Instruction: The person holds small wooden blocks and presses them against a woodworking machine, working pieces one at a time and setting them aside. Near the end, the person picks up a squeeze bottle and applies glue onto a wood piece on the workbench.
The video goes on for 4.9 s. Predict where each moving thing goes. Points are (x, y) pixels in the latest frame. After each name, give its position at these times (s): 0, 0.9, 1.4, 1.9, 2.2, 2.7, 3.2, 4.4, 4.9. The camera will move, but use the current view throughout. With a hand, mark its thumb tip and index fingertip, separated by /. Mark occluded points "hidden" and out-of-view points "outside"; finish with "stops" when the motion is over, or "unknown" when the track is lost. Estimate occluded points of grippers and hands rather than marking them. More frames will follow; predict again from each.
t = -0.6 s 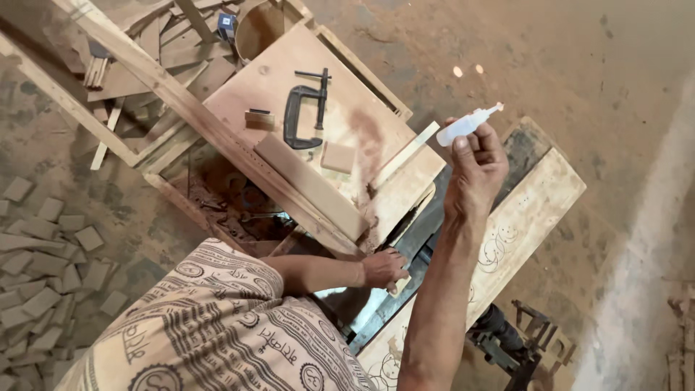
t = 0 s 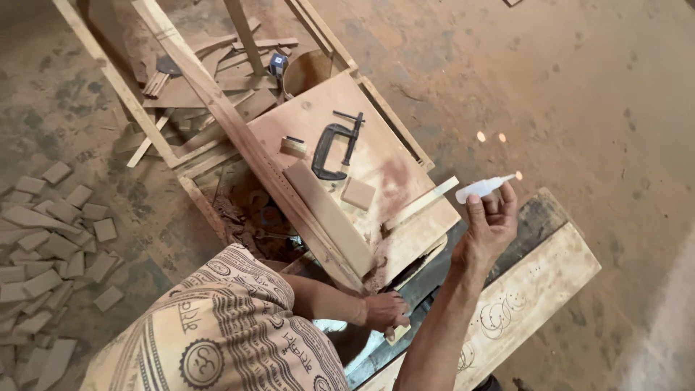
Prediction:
small white glue squeeze bottle: (482, 188) (466, 182) (454, 195) (459, 202) (456, 216) (447, 229) (463, 253) (509, 259) (515, 261)
left hand: (392, 343)/(405, 326) (391, 342)/(404, 326) (390, 342)/(403, 324) (397, 344)/(409, 325) (400, 347)/(411, 328) (393, 339)/(405, 322) (391, 339)/(402, 323) (382, 332)/(393, 326) (380, 327)/(394, 324)
right hand: (473, 195)/(498, 179) (455, 187)/(478, 174) (445, 199)/(466, 187) (447, 207)/(467, 198) (448, 217)/(463, 216) (441, 228)/(453, 224) (459, 253)/(472, 252) (506, 257)/(546, 270) (512, 254)/(546, 264)

